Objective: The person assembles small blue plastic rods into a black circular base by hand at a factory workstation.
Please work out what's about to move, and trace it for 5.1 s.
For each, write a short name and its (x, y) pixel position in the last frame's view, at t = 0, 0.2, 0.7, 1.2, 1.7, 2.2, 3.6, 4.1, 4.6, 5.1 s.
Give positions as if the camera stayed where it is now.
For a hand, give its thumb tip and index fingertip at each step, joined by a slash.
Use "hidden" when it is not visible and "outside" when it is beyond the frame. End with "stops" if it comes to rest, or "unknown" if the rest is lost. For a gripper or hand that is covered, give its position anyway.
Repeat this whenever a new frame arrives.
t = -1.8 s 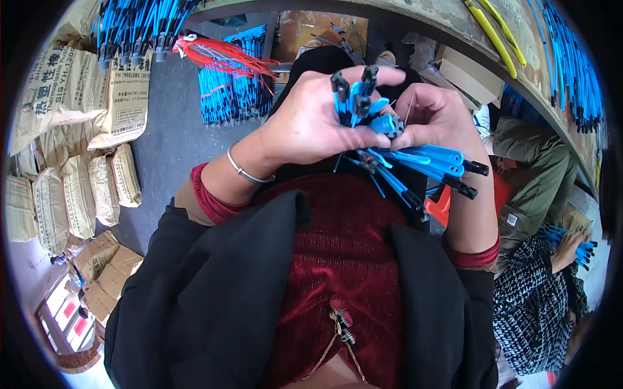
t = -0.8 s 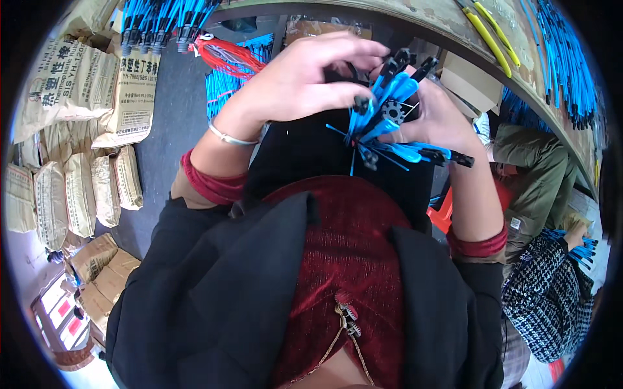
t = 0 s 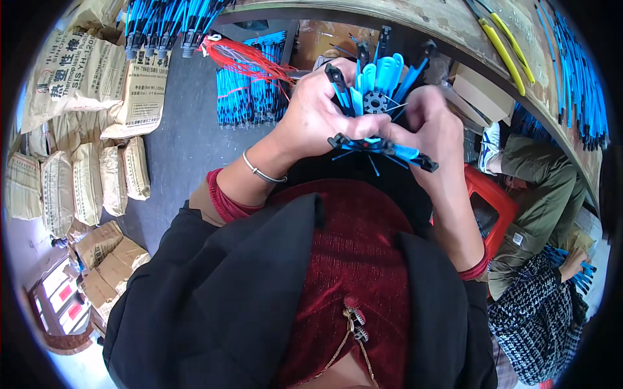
blue rod assembly with black circular base: (376, 112) (370, 112) (380, 112) (381, 108) (384, 123) (398, 128) (399, 165) (393, 147) (380, 130) (391, 120)
yellow-handled pliers: (499, 39) (499, 39) (499, 39) (499, 39) (488, 22) (478, 173) (420, 212) (421, 202) (416, 187) (440, 155)
left hand: (380, 127)/(357, 100) (373, 125)/(351, 101) (388, 125)/(379, 89) (392, 117)/(380, 82) (393, 137)/(398, 111) (407, 144)/(406, 122) (385, 190)/(405, 164) (390, 178)/(407, 148) (387, 165)/(399, 136) (396, 157)/(401, 125)
right hand: (391, 122)/(417, 87) (374, 128)/(382, 103) (386, 125)/(386, 107) (393, 118)/(391, 111) (492, 28)/(504, 12) (455, 189)/(475, 142) (429, 228)/(415, 179) (430, 247)/(398, 207) (433, 234)/(401, 200) (447, 182)/(448, 137)

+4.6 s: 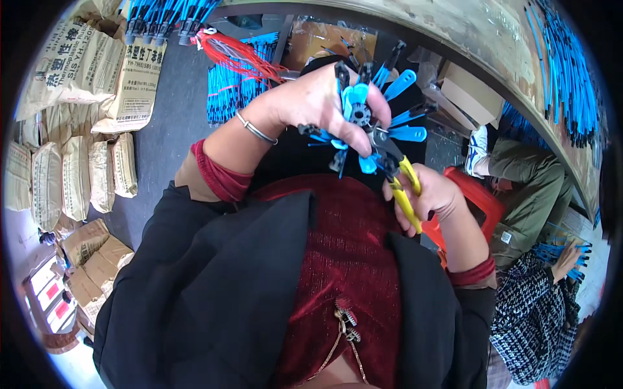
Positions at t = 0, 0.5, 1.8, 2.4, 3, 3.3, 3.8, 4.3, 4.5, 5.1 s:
blue rod assembly with black circular base: (362, 119) (373, 109) (370, 112) (369, 92) outside outside hidden hidden hidden hidden
yellow-handled pliers: (399, 178) (422, 146) (413, 156) (477, 136) (490, 77) (496, 62) (501, 43) stops
left hand: (370, 152)/(381, 124) (378, 145)/(383, 115) (379, 142)/(381, 110) (383, 115)/(381, 87) unknown
right hand: (418, 225)/(385, 193) (431, 174)/(430, 128) (415, 172)/(414, 154) (465, 160)/(472, 138) (485, 97)/(495, 81) (489, 82)/(505, 66) (433, 33)/(457, 9) (299, 7)/outside (409, 3)/outside (542, 64)/(546, 66)

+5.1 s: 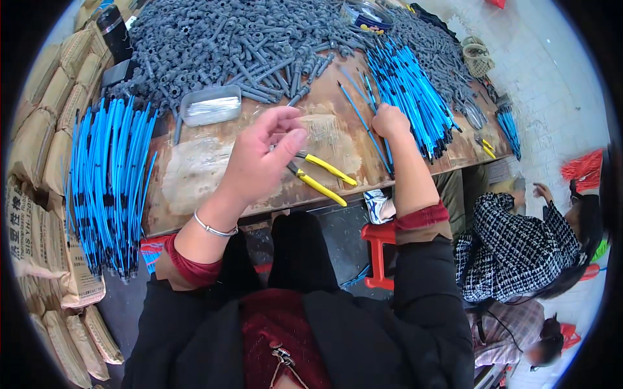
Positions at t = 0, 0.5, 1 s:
hinged blue rods with black joints: (381, 119) (349, 150) (314, 172)
left hand: (296, 138)/(299, 117) (288, 101)/(296, 105) (293, 122)/(296, 126)
right hand: (377, 116)/(383, 111) (351, 151)/(351, 153) (317, 179)/(323, 179)

